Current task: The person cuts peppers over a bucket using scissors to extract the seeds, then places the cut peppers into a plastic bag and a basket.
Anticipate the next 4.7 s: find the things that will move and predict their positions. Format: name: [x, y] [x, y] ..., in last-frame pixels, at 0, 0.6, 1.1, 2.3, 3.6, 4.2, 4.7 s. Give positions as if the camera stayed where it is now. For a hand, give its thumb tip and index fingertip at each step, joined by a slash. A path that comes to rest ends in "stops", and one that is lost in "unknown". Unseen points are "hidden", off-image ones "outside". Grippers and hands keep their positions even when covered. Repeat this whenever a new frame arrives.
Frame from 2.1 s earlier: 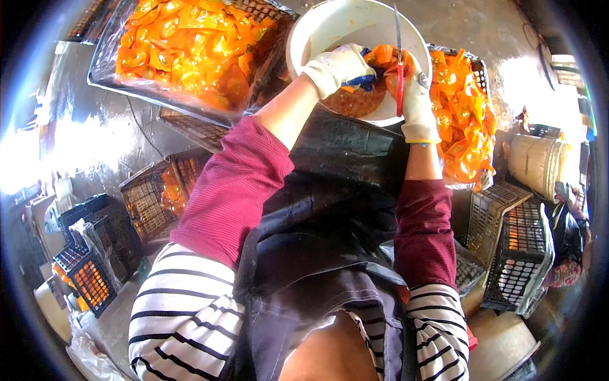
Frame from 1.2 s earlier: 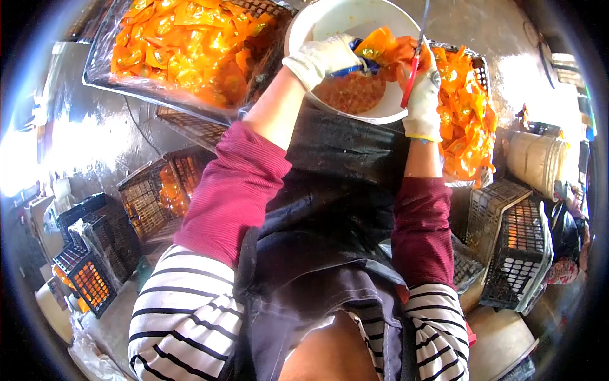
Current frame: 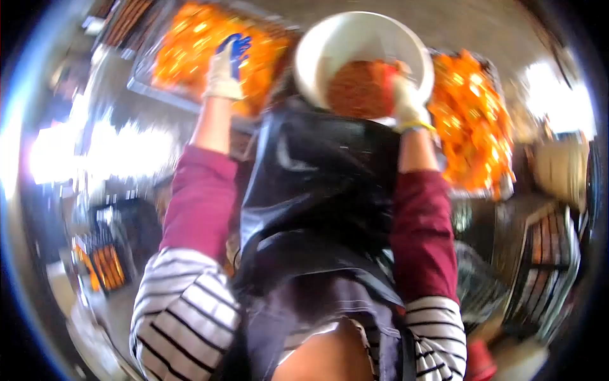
red-handled scissors: [390, 76] [378, 78] [356, 81] [372, 72] [368, 76] [364, 76] [359, 79]
orange pepper packet: hidden hidden [301, 20] [352, 31] [345, 42] [346, 38] [347, 49]
left hand: [237, 38]/[242, 35] [266, 73]/[263, 77] [282, 16]/[302, 16] [341, 48]/[345, 47] [328, 39]/[326, 34] [334, 30]/[340, 29] [336, 41]/[337, 37]
right hand: [391, 72]/[383, 66] [376, 74]/[370, 69] [341, 83]/[340, 73] [355, 70]/[357, 60] [358, 78]/[359, 74] [356, 75]/[350, 75] [346, 82]/[347, 83]

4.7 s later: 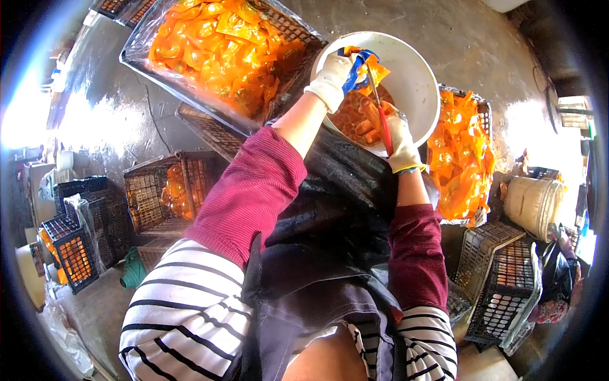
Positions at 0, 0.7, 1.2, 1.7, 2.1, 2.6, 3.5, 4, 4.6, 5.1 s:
red-handled scissors: [380, 108] [390, 106] [386, 105] [398, 101] [402, 99] [408, 101] [439, 123] [419, 112] [388, 115] [391, 109]
orange pepper packet: [369, 70] [381, 62] [376, 61] [389, 56] [394, 58] [405, 53] hidden hidden hidden hidden
orange pepper packet: hidden hidden hidden hidden hidden hidden hidden [266, 76] [366, 67] [376, 71]
left hand: [361, 60]/[361, 55] [368, 66]/[364, 66] [371, 73]/[369, 75] [381, 70]/[382, 71] [388, 76]/[382, 72] [374, 68]/[375, 61] [259, 79]/[256, 77] [265, 78]/[270, 68] [362, 55]/[368, 44] [370, 58]/[372, 52]
right hand: [366, 108]/[366, 108] [381, 103]/[376, 99] [379, 102]/[374, 100] [384, 100]/[384, 98] [391, 99]/[388, 97] [399, 100]/[400, 93] [456, 110]/[440, 98] [424, 93]/[405, 88] [378, 111]/[373, 104] [378, 113]/[376, 103]

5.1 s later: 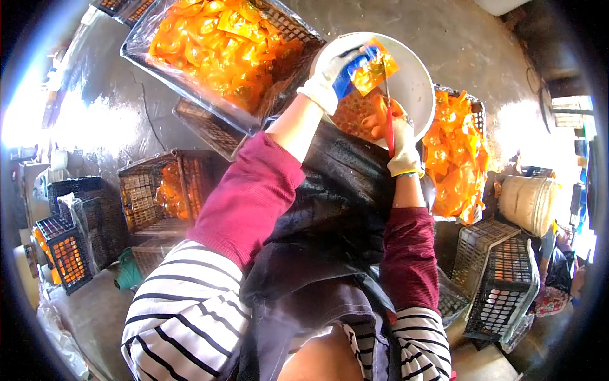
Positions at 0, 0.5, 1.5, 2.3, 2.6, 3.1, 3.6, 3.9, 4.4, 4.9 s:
red-handled scissors: [388, 106] [384, 105] [380, 108] [383, 106] [384, 105] [436, 127] [440, 132] [418, 106] [413, 99] [388, 114]
orange pepper packet: [375, 69] [373, 60] [367, 68] [371, 58] [371, 56] [478, 100] hidden hidden hidden hidden
left hand: [369, 56]/[371, 51] [358, 67]/[351, 57] [360, 61]/[357, 53] [362, 62]/[360, 64] [368, 58]/[368, 64] [461, 86]/[464, 87] [266, 53]/[271, 48] [277, 57]/[267, 43] [288, 65]/[287, 60] [284, 24]/[296, 21]
right hand: [376, 110]/[374, 101] [370, 108]/[373, 99] [370, 108]/[378, 103] [378, 108]/[375, 102] [376, 103]/[377, 99] [447, 119]/[431, 106] [460, 123]/[445, 110] [432, 92]/[412, 79] [414, 86]/[397, 81] [385, 98]/[374, 91]

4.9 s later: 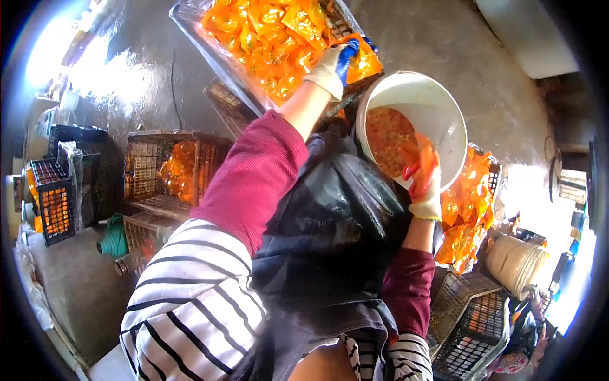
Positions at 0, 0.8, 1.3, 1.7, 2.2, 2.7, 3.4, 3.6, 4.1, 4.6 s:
red-handled scissors: [425, 164] [427, 155] [425, 153] [425, 155] [422, 154] [424, 156] [423, 156] [428, 152] [466, 189] [456, 161]
orange pepper packet: [362, 60] [433, 112] [431, 124] [434, 123] [431, 125] [432, 121] [434, 120] [439, 117] hidden hidden
left hand: [356, 44]/[366, 45] [425, 102]/[426, 100] [421, 116]/[420, 102] [423, 120]/[416, 114] [420, 115]/[414, 107] [421, 112]/[416, 105] [431, 127]/[424, 128] [431, 127]/[422, 115] [321, 16]/outside [290, 20]/[273, 15]
right hand: [428, 149]/[419, 138] [418, 149]/[417, 142] [417, 148]/[421, 144] [419, 146]/[419, 143] [413, 152]/[413, 149] [418, 156]/[413, 147] [421, 156]/[421, 150] [424, 154]/[425, 146] [484, 196]/[476, 168] [470, 156]/[457, 137]

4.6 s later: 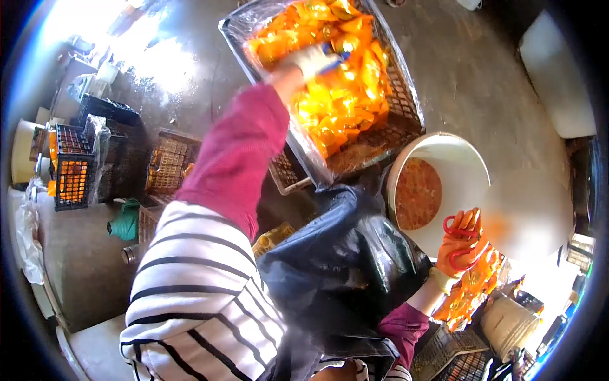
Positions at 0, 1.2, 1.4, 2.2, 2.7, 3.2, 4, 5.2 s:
red-handled scissors: [473, 238] [465, 237] [464, 239] [452, 231] [480, 251] [452, 233] [460, 227] [446, 208]
orange pepper packet: hidden hidden hidden hidden [435, 130] [452, 158] [468, 185] [445, 179]
left hand: [343, 59]/[326, 48] [343, 104]/[341, 90] [347, 87]/[342, 75] [345, 101]/[341, 90] [430, 143]/[432, 118] [459, 155]/[465, 147] [457, 186]/[459, 182] [438, 169]/[430, 164]
right hand: [487, 236]/[480, 214] [468, 228]/[460, 214] [465, 230]/[458, 216] [457, 224]/[449, 212] [483, 249]/[475, 232] [447, 224]/[448, 214] [453, 224]/[451, 218] [442, 205]/[444, 202]

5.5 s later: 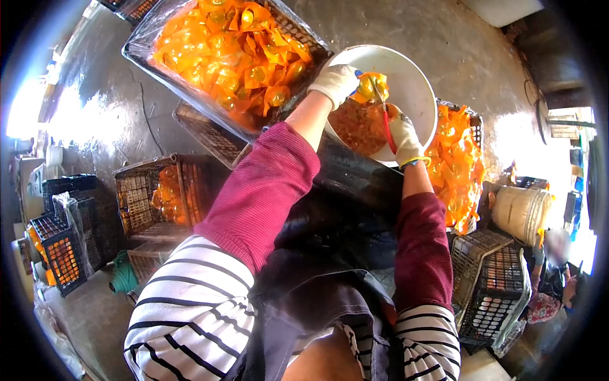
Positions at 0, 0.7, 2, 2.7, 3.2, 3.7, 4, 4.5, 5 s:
red-handled scissors: [384, 111] [383, 109] [449, 150] [426, 115] [411, 119] [419, 126] [434, 115] [394, 116] [397, 115]
orange pepper packet: [370, 88] [366, 73] hidden hidden hidden hidden hidden hidden hidden
orange pepper packet: hidden hidden hidden [247, 15] [260, 30] [415, 118] [405, 100] [380, 72] [385, 79]
left hand: [357, 75]/[352, 75] [365, 66]/[368, 66] [287, 18]/[296, 18] [251, 18]/[244, 19] [251, 34]/[262, 24] [409, 117]/[414, 99] [401, 98]/[399, 98] [368, 63]/[360, 61] [381, 79]/[372, 70]
right hand: [379, 110]/[382, 108] [375, 104]/[372, 102] [470, 153]/[454, 125] [436, 102]/[419, 90] [423, 119]/[404, 103] [420, 115]/[406, 106] [425, 105]/[426, 101] [385, 114]/[384, 107] [389, 111]/[394, 108]

